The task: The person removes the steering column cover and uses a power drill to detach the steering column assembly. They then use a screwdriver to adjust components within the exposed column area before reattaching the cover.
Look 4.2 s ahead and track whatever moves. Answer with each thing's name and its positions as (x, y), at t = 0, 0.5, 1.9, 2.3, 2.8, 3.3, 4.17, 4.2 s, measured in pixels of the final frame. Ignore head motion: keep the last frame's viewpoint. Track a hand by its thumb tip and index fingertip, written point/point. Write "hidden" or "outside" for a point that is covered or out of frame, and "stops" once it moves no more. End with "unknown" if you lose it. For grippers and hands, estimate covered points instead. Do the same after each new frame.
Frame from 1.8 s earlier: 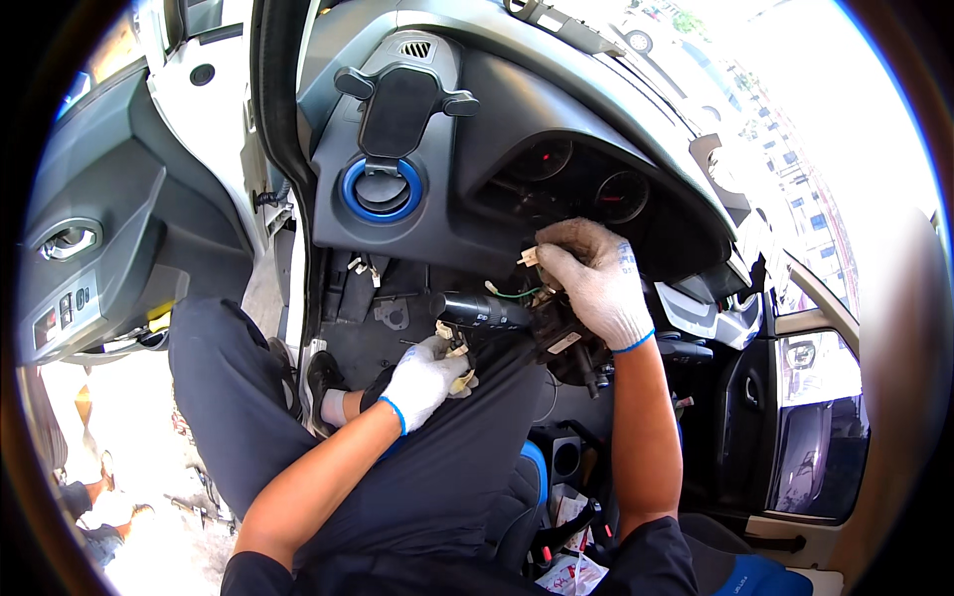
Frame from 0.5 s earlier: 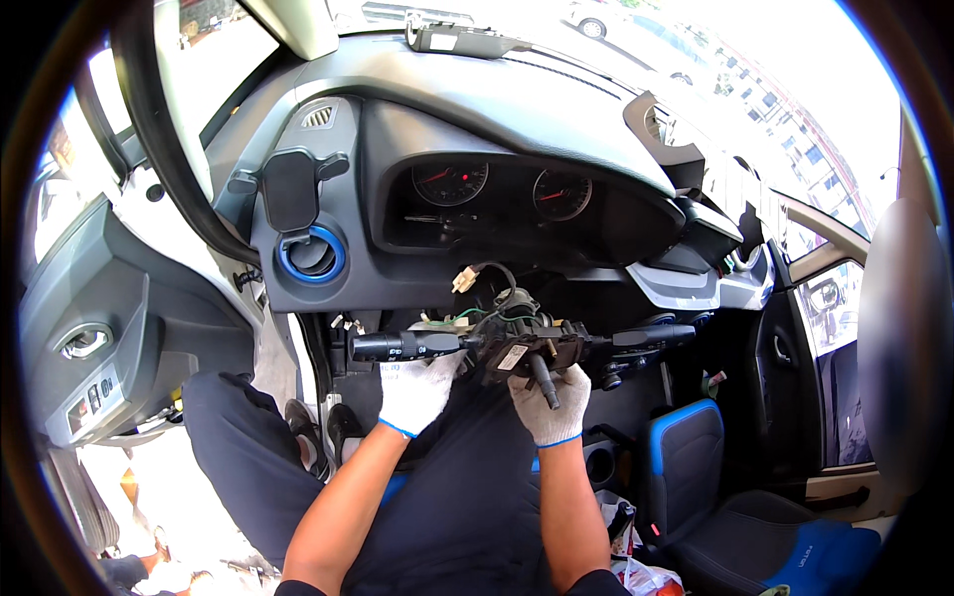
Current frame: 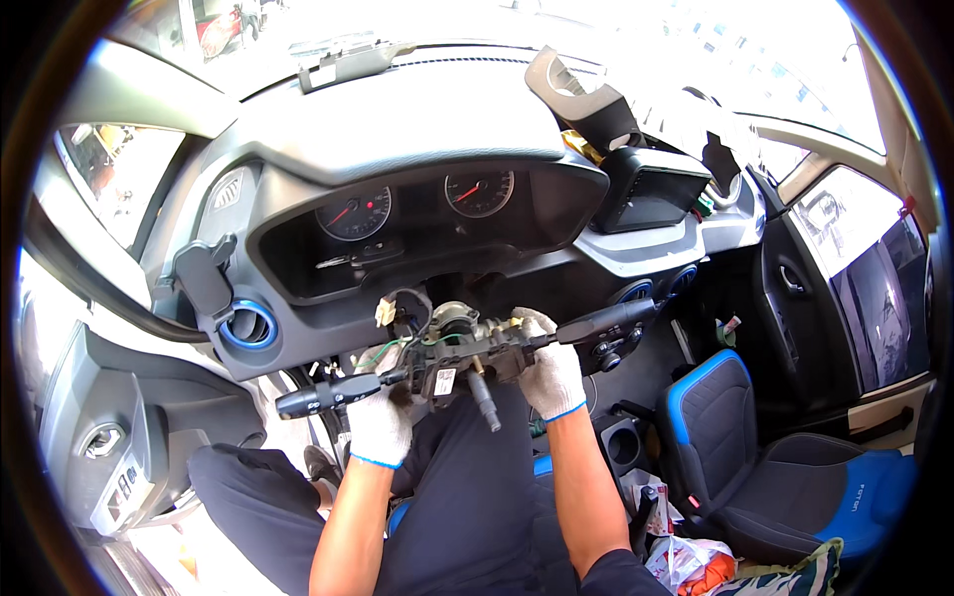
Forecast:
wiring harness with cream connectors: (400, 335) (383, 358) hidden hidden hidden (420, 382) (398, 379) (396, 378)
left hand: (383, 354)/(385, 342) (374, 387)/(377, 369) (339, 418)/(364, 398) (365, 393)/(380, 371) (394, 391)/(408, 370) (400, 345)/(414, 331) (374, 383)/(385, 373) (360, 381)/(376, 372)
right hand: (530, 321)/(518, 310) (510, 354)/(507, 344) (509, 354)/(496, 346) (501, 355)/(490, 343) (520, 346)/(512, 321) (521, 348)/(509, 330) (449, 445)/(451, 429) (437, 456)/(439, 439)

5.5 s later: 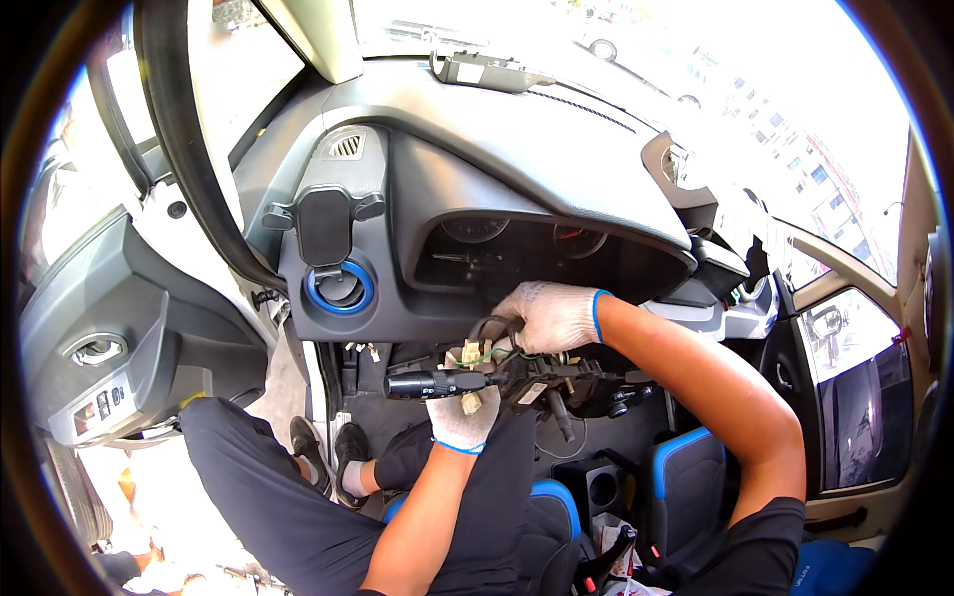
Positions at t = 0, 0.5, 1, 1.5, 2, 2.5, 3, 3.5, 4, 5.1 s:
wiring harness with cream connectors: (480, 355) (488, 345) (492, 344) (466, 358) hidden hidden hidden hidden hidden (494, 378)
left hand: (465, 364)/(470, 353) (477, 369)/(477, 371) (485, 362)/(484, 346) (450, 366)/(443, 359) (469, 358)/(460, 350) (470, 363)/(464, 352) (475, 367)/(471, 356) (476, 372)/(474, 359) (478, 373)/(478, 360) (487, 406)/(493, 388)
right hand: (517, 350)/(494, 345) (518, 324)/(518, 311) (578, 346)/(581, 358) (555, 341)/(554, 342) (570, 381)/(561, 369) (567, 364)/(555, 354) (570, 363)/(556, 355) (566, 376)/(550, 360) (565, 374)/(552, 360) (589, 404)/(589, 393)

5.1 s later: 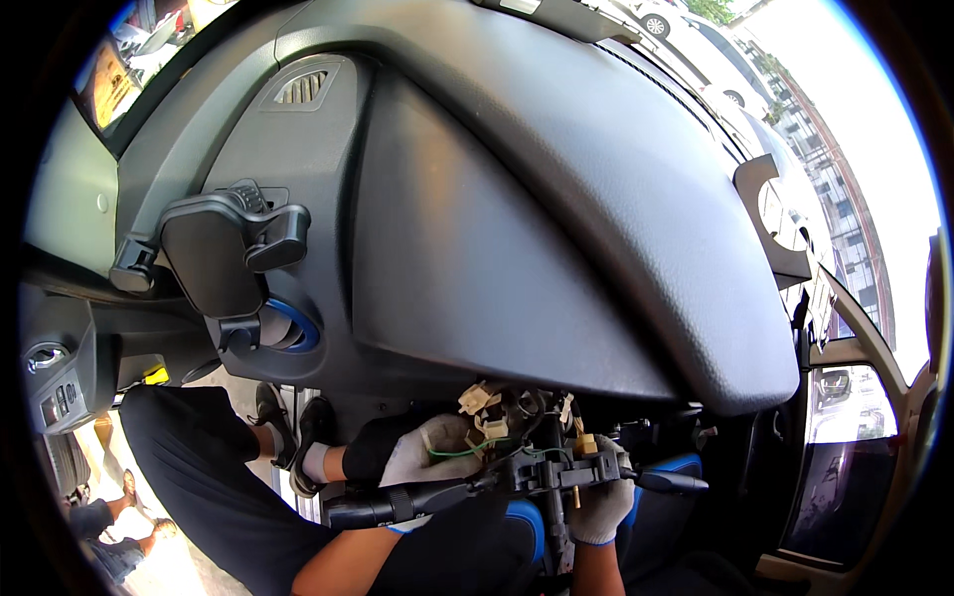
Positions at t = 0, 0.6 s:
wiring harness with cream connectors: (484, 420) (500, 391)
left hand: (471, 455)/(482, 431) (483, 408)/(496, 401)
right hand: (588, 460)/(591, 446) (559, 533)/(560, 527)

